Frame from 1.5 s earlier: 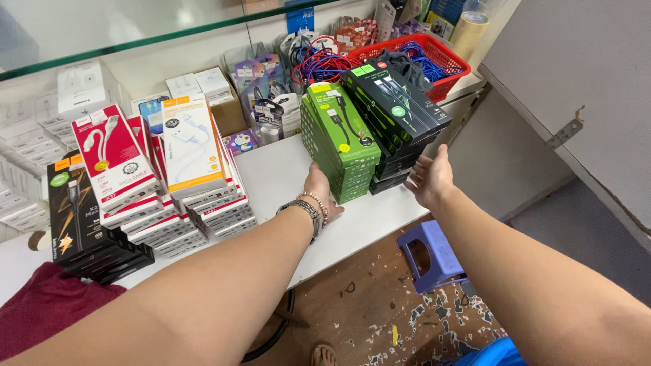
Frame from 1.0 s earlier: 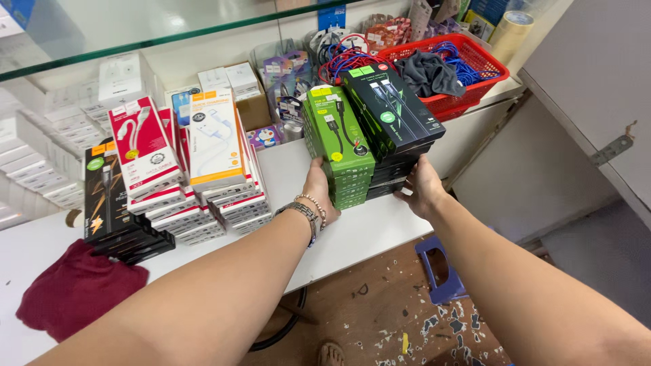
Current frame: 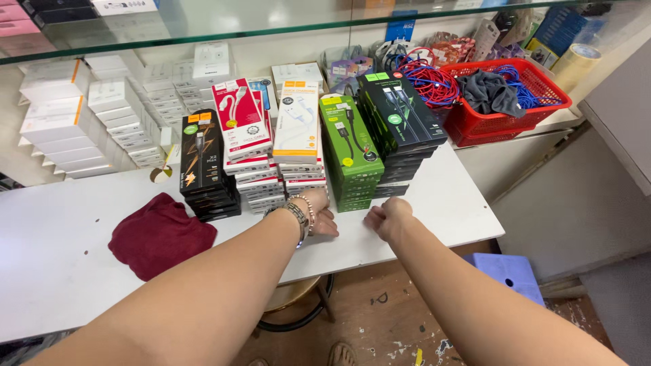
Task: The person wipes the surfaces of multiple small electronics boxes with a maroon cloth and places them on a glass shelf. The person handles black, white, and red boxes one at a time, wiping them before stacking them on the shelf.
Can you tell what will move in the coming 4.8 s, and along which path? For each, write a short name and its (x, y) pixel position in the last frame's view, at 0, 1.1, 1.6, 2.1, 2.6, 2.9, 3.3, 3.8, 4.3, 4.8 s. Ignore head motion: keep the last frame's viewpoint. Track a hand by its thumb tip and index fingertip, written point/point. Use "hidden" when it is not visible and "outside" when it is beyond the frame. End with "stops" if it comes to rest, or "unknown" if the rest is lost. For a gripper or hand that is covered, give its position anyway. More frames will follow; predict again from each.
maroon cloth: (161, 237) (110, 242) (155, 157) (105, 149) (98, 90) (117, 89) (92, 117) (60, 150) (171, 225) (162, 241)
black cable box with orange lightning: (201, 153) (201, 153) (176, 143) (127, 145) (45, 146) (34, 149) outside (53, 169) (15, 180) (74, 69)
left hand: (324, 195)/(333, 211) (82, 149)/(95, 157) (195, 162)/(186, 180) (79, 124)/(123, 120) (77, 166)/(76, 132) (66, 176)/(59, 141) outside/(22, 114) (41, 166)/(62, 163) (9, 162)/(25, 157) (87, 82)/(76, 62)
right hand: (388, 202)/(378, 205) (102, 240)/(127, 209) (132, 144)/(163, 130) (66, 145)/(104, 111) (23, 57)/(78, 61) (26, 59)/(86, 60) (8, 111)/(46, 86) outside (88, 187)/(118, 172) (124, 132)/(136, 106)

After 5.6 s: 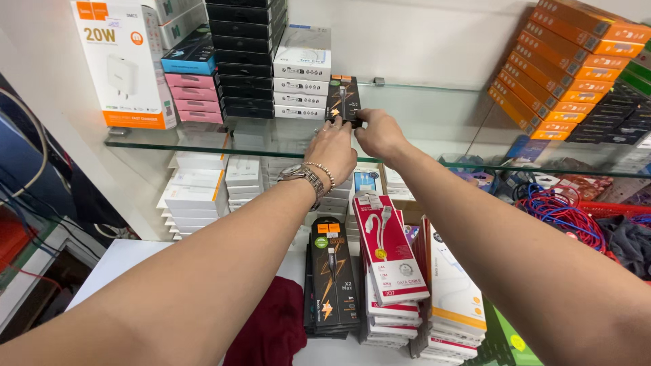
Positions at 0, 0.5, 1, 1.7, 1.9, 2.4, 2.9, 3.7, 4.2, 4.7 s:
maroon cloth: (270, 327) (270, 327) (270, 327) (305, 256) (318, 256) (254, 246) (271, 277) (235, 236) (261, 276) (252, 329)
black cable box with orange lightning: (343, 100) (342, 100) (328, 115) stops
black cable box with orange lightning: (334, 277) (334, 277) (334, 277) (334, 277) (330, 232) (271, 324) (177, 266) (158, 309) (208, 296) (116, 317)
left hand: (349, 150)/(349, 129) (340, 134)/(342, 124) (256, 215)/(257, 216) (267, 228)/(277, 248) (288, 240)/(302, 251) (227, 208)/(257, 207) (211, 203)/(224, 203) (186, 198)/(184, 189) (227, 209)/(183, 212) (104, 237)/(61, 248)
right hand: (360, 130)/(359, 113) (357, 124)/(367, 99) (251, 281)/(264, 252) (298, 280)/(308, 223) (304, 304)/(311, 234) (242, 268)/(254, 204) (261, 285)/(264, 247) (217, 227)/(209, 233) (228, 247)/(219, 261) (222, 313)/(245, 280)

